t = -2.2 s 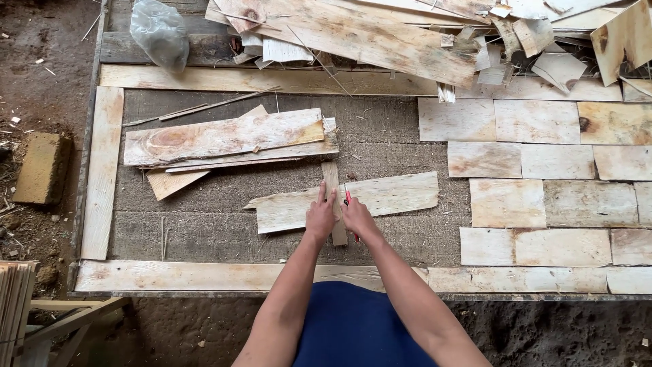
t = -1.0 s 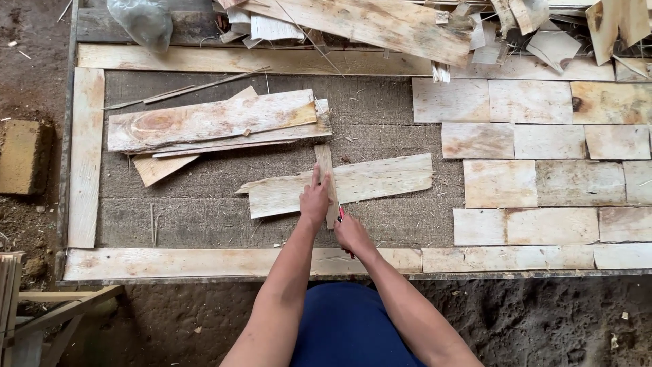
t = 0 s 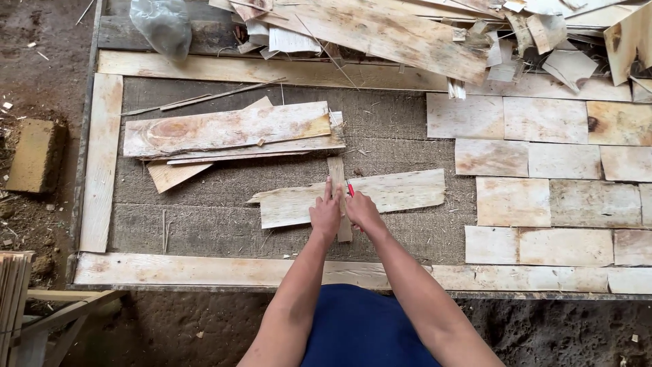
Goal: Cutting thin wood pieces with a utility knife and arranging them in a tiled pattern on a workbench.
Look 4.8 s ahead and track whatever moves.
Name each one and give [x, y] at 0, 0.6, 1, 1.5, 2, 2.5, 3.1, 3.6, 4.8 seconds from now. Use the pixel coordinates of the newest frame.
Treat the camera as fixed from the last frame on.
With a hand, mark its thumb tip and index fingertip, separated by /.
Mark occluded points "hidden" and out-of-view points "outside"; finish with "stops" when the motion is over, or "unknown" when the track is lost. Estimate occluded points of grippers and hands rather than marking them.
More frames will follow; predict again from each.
red utility knife: [350, 190] [348, 205] [352, 227] [357, 227] [352, 192] [348, 198] [354, 227] [356, 224] [366, 238]
narrow wooden straightedge: [340, 198] [339, 198] [339, 195] [339, 194] [340, 197] [340, 198] [337, 194] [337, 194] [382, 144]
long speckled wood veneer strip: [350, 197] [350, 197] [350, 197] [350, 197] [350, 197] [350, 197] [350, 197] [350, 197] [337, 201]
left hand: [338, 215]/[340, 189] [340, 212]/[339, 190] [337, 213]/[339, 188] [340, 216]/[339, 188] [336, 213]/[339, 189] [341, 208]/[340, 188] [340, 216]/[340, 187] [342, 213]/[338, 186] [335, 227]/[327, 182]
right hand: [343, 200]/[350, 209] [342, 211]/[348, 219] [343, 235]/[349, 244] [350, 234]/[354, 252] [344, 200]/[351, 207] [340, 204]/[347, 214] [348, 234]/[349, 245] [340, 239]/[359, 231] [370, 251]/[371, 237]

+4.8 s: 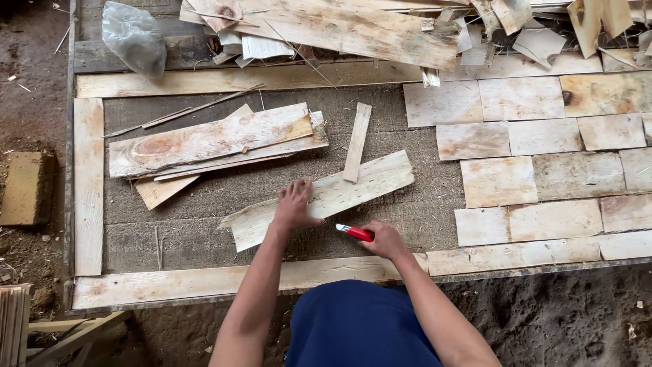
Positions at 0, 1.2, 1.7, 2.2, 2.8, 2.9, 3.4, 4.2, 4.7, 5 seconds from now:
red utility knife: [357, 232] [360, 249] stops
long speckled wood veneer strip: [324, 199] [363, 213] [373, 218] [380, 219] [389, 218] [390, 218] [394, 216] [362, 207] [365, 216] [356, 212]
left hand: [324, 224]/[311, 181] [367, 243]/[360, 200] [372, 200]/[358, 209] [376, 198]/[363, 211] [383, 187]/[375, 210] [384, 183]/[381, 209] [387, 181]/[401, 192] [371, 179]/[368, 186] [387, 182]/[374, 190] [362, 183]/[363, 185]
right hand: [361, 244]/[361, 231] [377, 206]/[377, 205] [373, 192]/[383, 203] [380, 189]/[392, 206] [389, 181]/[398, 203] [393, 177]/[399, 202] [406, 169]/[394, 174] [394, 196]/[388, 194] [391, 193]/[385, 193] [391, 186]/[388, 185]

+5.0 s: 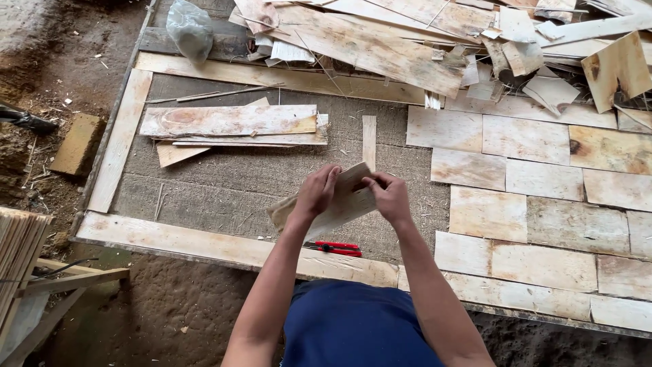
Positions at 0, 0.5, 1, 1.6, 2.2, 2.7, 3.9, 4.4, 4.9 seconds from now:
red utility knife: [335, 248] [335, 248] [335, 248] [335, 248] [335, 248] [332, 249] [358, 193] [332, 178] [327, 178]
long speckled wood veneer strip: [332, 202] [322, 210] [308, 202] [293, 195] [313, 181] [296, 183] [311, 182] stops
left hand: [337, 170]/[340, 175] [309, 193]/[322, 181] [298, 185]/[308, 172] [294, 180]/[301, 174] [276, 179]/[287, 177] [280, 198]/[280, 168] [294, 207]/[304, 175] stops
right hand: [364, 180]/[363, 179] [372, 178]/[371, 179] [342, 193]/[352, 195] [312, 211]/[317, 187] [355, 194]/[357, 195] [331, 248]/[336, 235] [349, 203]/[351, 203] [324, 183]/[330, 189] [322, 184]/[326, 188]

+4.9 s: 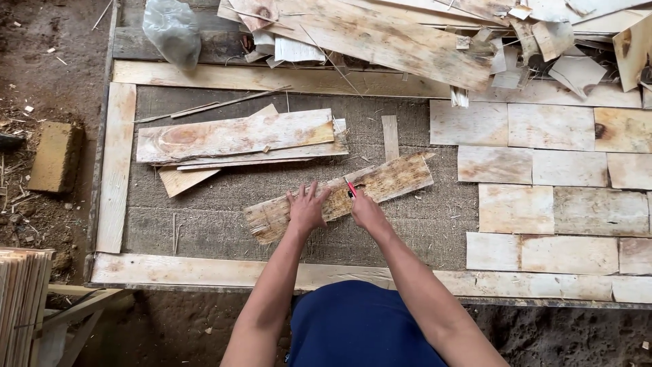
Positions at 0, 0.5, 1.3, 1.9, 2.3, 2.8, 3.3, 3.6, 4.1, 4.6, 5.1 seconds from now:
red utility knife: [351, 190] [350, 189] [347, 187] [346, 187] [345, 187] [346, 196] [352, 207] [355, 214] [362, 226] [367, 242] [379, 253]
long speckled wood veneer strip: [339, 197] [339, 196] [339, 196] [337, 195] [336, 195] [337, 196] [337, 195] [339, 195] [340, 195] [339, 200] [365, 192]
left hand: [325, 230]/[329, 191] [333, 221]/[336, 189] [335, 221]/[336, 191] [337, 217]/[336, 189] [337, 215]/[335, 189] [337, 217]/[335, 189] [337, 217]/[336, 188] [337, 217]/[336, 188] [338, 217]/[337, 188] [341, 222]/[336, 184] [359, 224]/[355, 176]
right hand: [352, 204]/[355, 206] [351, 202]/[355, 204] [348, 202]/[351, 202] [347, 201]/[350, 201] [347, 201]/[351, 203] [351, 213]/[352, 211] [356, 226]/[356, 225] [357, 231]/[358, 230] [364, 241]/[365, 241] [370, 254]/[375, 241] [400, 192]/[395, 198]

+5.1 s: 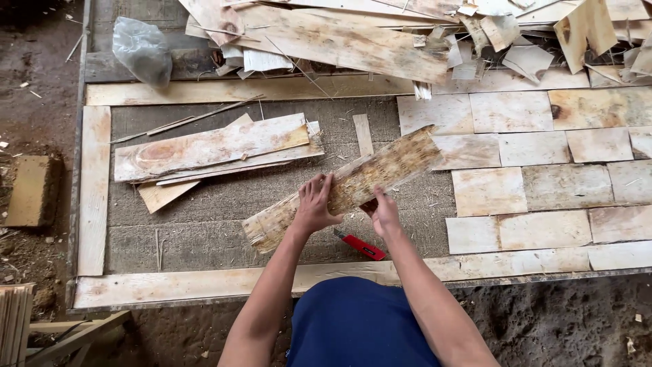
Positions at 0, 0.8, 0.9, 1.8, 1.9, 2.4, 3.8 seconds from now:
red utility knife: [361, 246] [361, 246] [361, 246] [361, 246] [361, 246] [361, 246] [318, 188]
long speckled wood veneer strip: [343, 189] [345, 187] [344, 188] [354, 194] [358, 190] [358, 189] [311, 195]
left hand: [340, 219]/[331, 173] [342, 216]/[333, 169] [343, 218]/[334, 170] [355, 221]/[345, 168] [348, 224]/[345, 173] [348, 223]/[342, 172] [316, 214]/[305, 185]
right hand: [377, 185]/[374, 192] [380, 183]/[373, 186] [380, 184]/[373, 187] [381, 192]/[377, 193] [388, 191]/[387, 191] [388, 188]/[389, 189] [317, 199]/[324, 198]

